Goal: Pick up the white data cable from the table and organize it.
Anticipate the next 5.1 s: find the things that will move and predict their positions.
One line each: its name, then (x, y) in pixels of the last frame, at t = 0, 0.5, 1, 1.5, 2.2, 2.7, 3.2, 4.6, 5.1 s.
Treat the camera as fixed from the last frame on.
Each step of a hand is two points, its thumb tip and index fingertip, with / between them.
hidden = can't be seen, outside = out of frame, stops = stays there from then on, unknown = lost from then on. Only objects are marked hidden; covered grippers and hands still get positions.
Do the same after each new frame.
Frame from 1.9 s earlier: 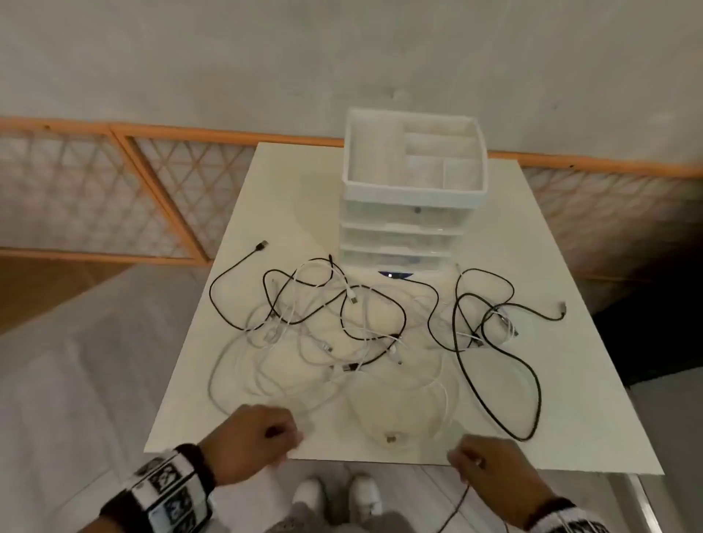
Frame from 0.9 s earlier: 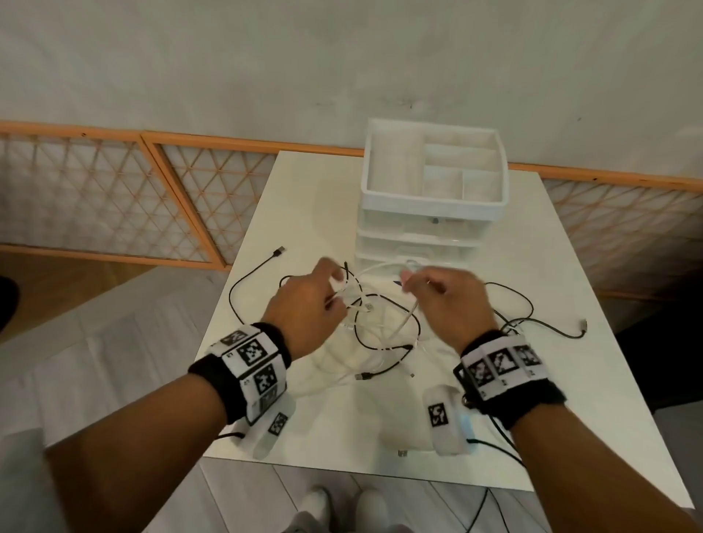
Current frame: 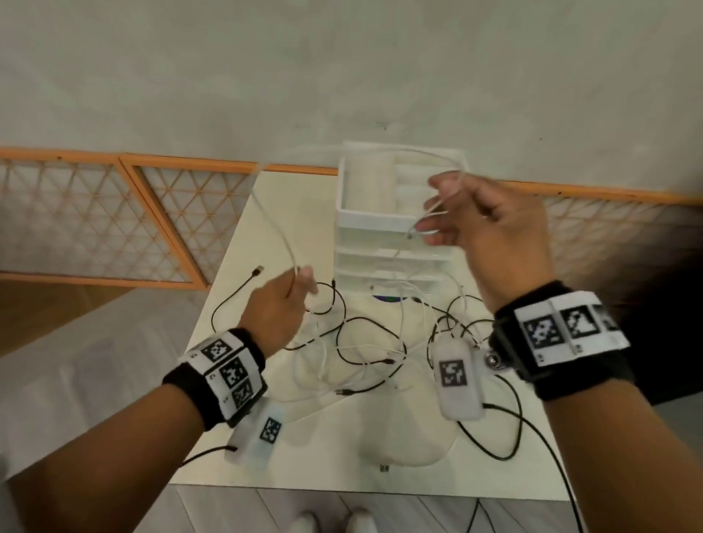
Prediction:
white data cable: (351, 146) (507, 78) (506, 172) (503, 217) (444, 322) (406, 357) (399, 335) (418, 302) (442, 289)
white data cable: (445, 423) (445, 423) (445, 423) (445, 423) (445, 423) (445, 423) (387, 375) (411, 104) (484, 193)
left hand: (308, 265)/(318, 292) (348, 300)/(352, 324) (312, 282)/(297, 309) (297, 315)/(285, 356) (375, 321)/(373, 347) (304, 355)/(312, 363) (338, 329)/(343, 343) (380, 228)/(389, 238) (348, 302)/(350, 318)
right hand: (448, 184)/(435, 184) (562, 89)/(541, 90) (594, 152)/(577, 159) (556, 167)/(543, 151) (461, 314)/(464, 320) (412, 438)/(407, 418) (371, 375)/(367, 383) (435, 210)/(427, 228) (544, 164)/(531, 171)

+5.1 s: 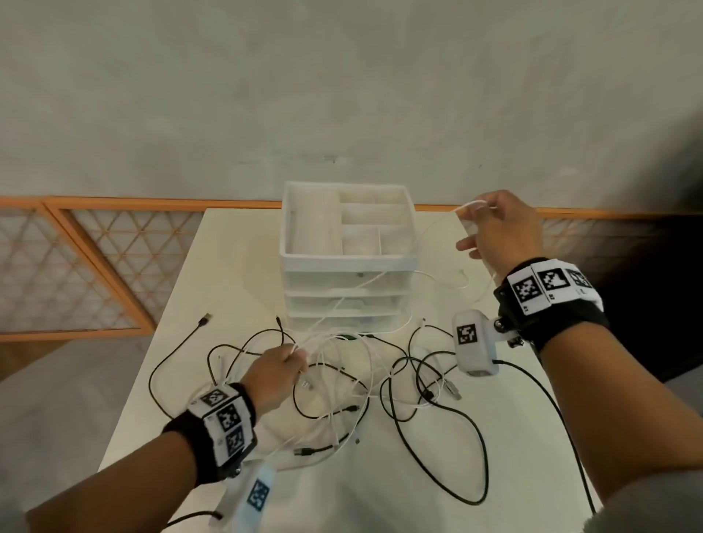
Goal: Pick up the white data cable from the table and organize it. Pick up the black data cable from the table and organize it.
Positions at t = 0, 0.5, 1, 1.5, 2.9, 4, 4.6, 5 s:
white data cable: (395, 330) (376, 332) (371, 328) (349, 369) (381, 341) (380, 351) (347, 386) (360, 388)
white data cable: (423, 236) (360, 314) (368, 333) (352, 389) (434, 327) (376, 358) (333, 395) (343, 408)
left hand: (300, 351)/(302, 370) (285, 300)/(283, 330) (285, 344)/(291, 368) (263, 379)/(247, 409) (258, 348)/(253, 382) (291, 380)/(264, 404) (297, 397)/(295, 413) (276, 423)/(262, 442)
right hand: (479, 202)/(467, 210) (446, 289)/(441, 260) (441, 321)/(432, 318) (380, 384)/(374, 354) (461, 245)/(448, 247) (444, 310)/(440, 309) (356, 382)/(358, 389) (338, 465)/(334, 448)

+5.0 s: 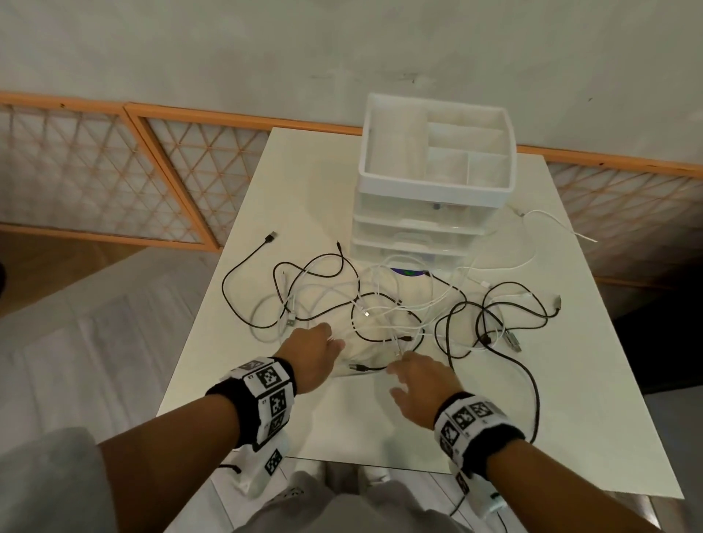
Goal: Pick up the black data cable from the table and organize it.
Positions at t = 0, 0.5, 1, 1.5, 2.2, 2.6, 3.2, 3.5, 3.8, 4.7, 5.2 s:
white data cable: (423, 319) (420, 320) (416, 304) (425, 284) (430, 228) (454, 265) (451, 277) (473, 278) (459, 276) (453, 249) (485, 241)
white data cable: (417, 330) (415, 329) (416, 318) (424, 295) (429, 234) (459, 278) (456, 290) (471, 290) (448, 310) (464, 268) (484, 243)
black data cable: (368, 293) (368, 293) (372, 309) (435, 261) (402, 264) (461, 186) (501, 41) (521, 145) (546, 190) (436, 288) (488, 248)
left hand: (338, 337)/(324, 351) (336, 382)/(331, 374) (322, 347)/(305, 345) (322, 309)/(326, 327) (407, 234)/(395, 271) (364, 214)/(337, 236) (403, 185)/(418, 204) (416, 264)/(415, 293) (369, 277)/(360, 300) (377, 197)/(350, 232) (399, 237)/(367, 273)
right hand: (390, 385)/(387, 370) (385, 380)/(378, 361) (415, 391)/(417, 385) (633, 105)/(630, 82) (435, 262)/(446, 263) (504, 246)/(497, 262) (502, 154)/(481, 187) (657, 76)/(620, 76) (645, 164)/(632, 135) (512, 258)/(511, 209) (554, 243)/(545, 238)

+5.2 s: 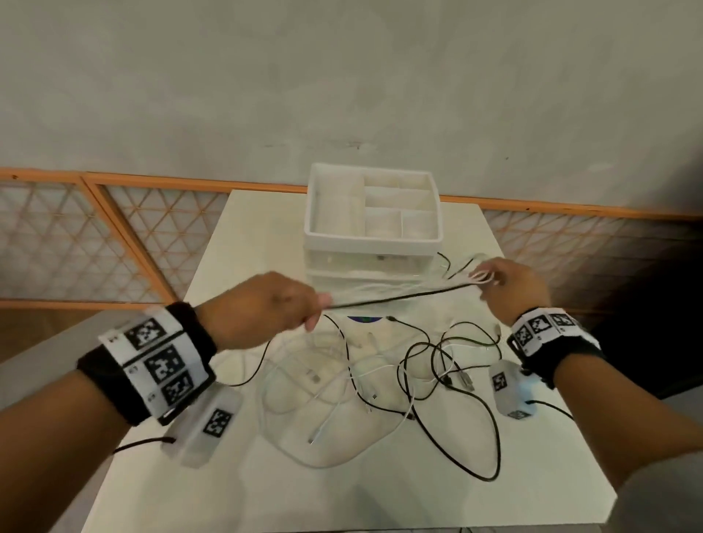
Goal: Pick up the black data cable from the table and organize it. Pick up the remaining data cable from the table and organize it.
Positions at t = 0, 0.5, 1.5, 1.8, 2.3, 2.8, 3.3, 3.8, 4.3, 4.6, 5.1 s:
white data cable: (417, 288) (399, 345) (360, 348) (359, 347) (361, 321) (389, 312) (393, 318) (388, 323) (372, 307) (413, 314) (385, 345)
white data cable: (417, 290) (399, 350) (365, 353) (364, 351) (365, 331) (399, 323) (409, 325) (404, 327) (372, 309) (414, 317) (385, 348)
black data cable: (428, 292) (410, 339) (369, 352) (369, 354) (361, 326) (389, 315) (390, 322) (387, 336) (383, 314) (424, 314) (401, 334)
black data cable: (324, 316) (324, 316) (324, 316) (232, 307) (319, 279) (409, 301) (475, 230) (471, 244) (381, 314) (421, 316) (390, 342)
left hand: (333, 292)/(307, 327) (350, 348)/(347, 369) (238, 389)/(239, 377) (258, 388)/(246, 396) (288, 327)/(267, 347) (288, 258)/(280, 290) (288, 273)/(273, 298) (304, 287)/(288, 310) (384, 311)/(341, 329) (329, 344)/(280, 358) (351, 358)/(338, 383)
right hand: (483, 284)/(474, 280) (354, 377)/(357, 366) (274, 419)/(270, 401) (290, 399)/(279, 373) (354, 263)/(353, 282) (443, 311)/(443, 325) (510, 200)/(486, 210) (495, 194)/(485, 182) (353, 325)/(360, 325) (473, 293)/(470, 287) (383, 344)/(381, 343)

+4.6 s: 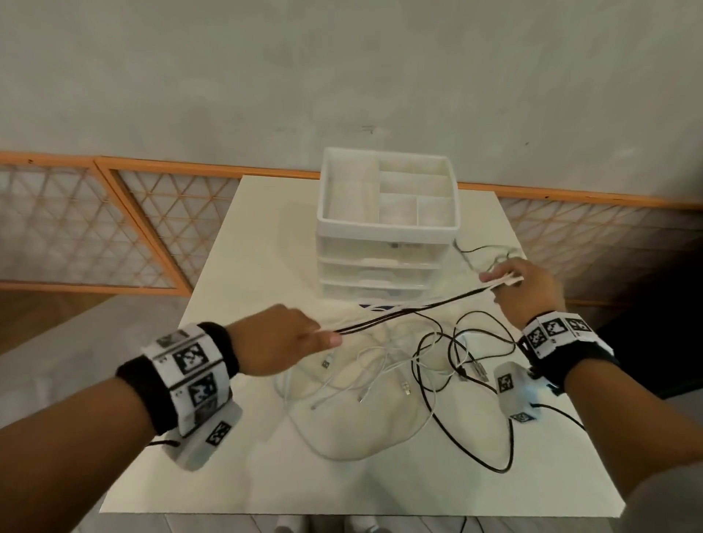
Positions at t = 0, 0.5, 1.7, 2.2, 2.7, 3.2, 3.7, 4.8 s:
white data cable: (428, 303) (398, 334) (386, 330) (386, 322) (350, 297) (388, 291) (395, 242) (415, 325)
white data cable: (428, 307) (398, 337) (392, 333) (391, 327) (350, 301) (387, 295) (400, 260) (425, 343)
black data cable: (439, 303) (415, 324) (407, 319) (405, 313) (390, 301) (409, 304) (423, 284) (432, 332)
black data cable: (439, 306) (409, 329) (397, 325) (391, 315) (382, 302) (403, 301) (420, 278) (422, 342)
white data cable: (346, 374) (346, 374) (346, 374) (336, 367) (353, 342) (357, 366) (420, 323) (498, 183)
left hand: (342, 333)/(293, 345) (365, 347)/(350, 371) (288, 354)/(298, 365) (305, 346)/(314, 354) (315, 309)/(316, 324) (362, 303)/(361, 319) (345, 232)/(312, 223) (364, 290)/(361, 312)
right hand: (490, 283)/(486, 277) (395, 333)/(393, 332) (406, 385)/(396, 371) (345, 365)/(333, 347) (358, 294)/(347, 292) (343, 344)/(343, 355) (422, 333)/(430, 353) (524, 146)/(500, 162)

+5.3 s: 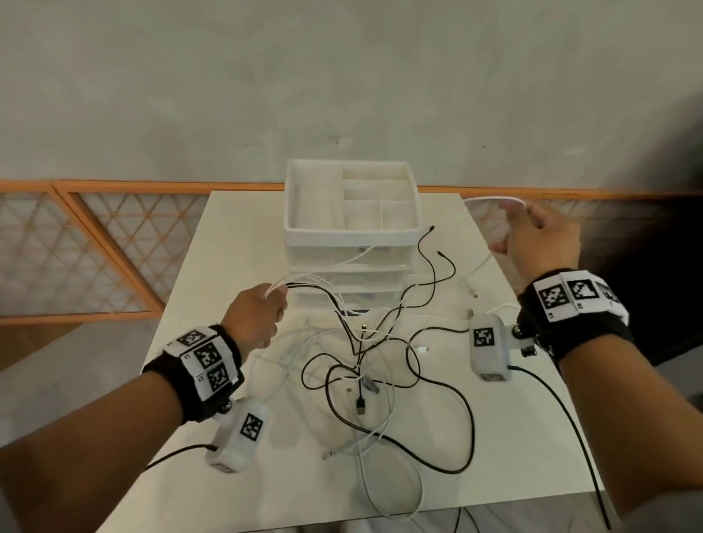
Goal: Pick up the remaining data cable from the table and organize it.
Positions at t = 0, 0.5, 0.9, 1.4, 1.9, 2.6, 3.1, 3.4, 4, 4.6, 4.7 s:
white data cable: (357, 324) (377, 280) (390, 290) (400, 264) (364, 318) (391, 316) (390, 274) (391, 319) (396, 315) (387, 314) (381, 320)
white data cable: (368, 339) (388, 298) (393, 296) (400, 268) (364, 320) (396, 319) (389, 280) (396, 325) (401, 326) (398, 328) (392, 331)
black data cable: (379, 324) (382, 310) (395, 301) (422, 266) (380, 326) (402, 319) (400, 285) (401, 328) (407, 331) (392, 316) (386, 320)
black data cable: (368, 346) (377, 329) (386, 317) (416, 268) (376, 326) (393, 324) (395, 288) (396, 325) (401, 331) (387, 320) (378, 327)
white data cable: (467, 201) (434, 156) (399, 290) (412, 261) (364, 314) (404, 303) (384, 269) (390, 308) (390, 304) (386, 298) (380, 304)
thick black data cable: (434, 456) (434, 456) (434, 456) (434, 456) (434, 456) (429, 456) (401, 311) (393, 257) (414, 267) (393, 219) (403, 227)
left hand: (282, 288)/(281, 306) (297, 213)/(303, 260) (373, 263)/(352, 302) (332, 300)/(307, 334) (358, 320)/(348, 344) (315, 316)/(301, 339) (372, 285)/(376, 297) (334, 321)/(335, 335) (340, 312)/(340, 332) (334, 279)/(331, 300) (312, 291)/(309, 313)
right hand: (514, 200)/(500, 199) (500, 168)/(503, 136) (360, 305)/(371, 249) (456, 240)/(463, 247) (354, 331)/(353, 322) (442, 391)/(436, 388) (415, 211)/(404, 212) (477, 164)/(468, 152) (472, 209)/(466, 199) (439, 167)/(435, 179) (460, 157)/(454, 188)

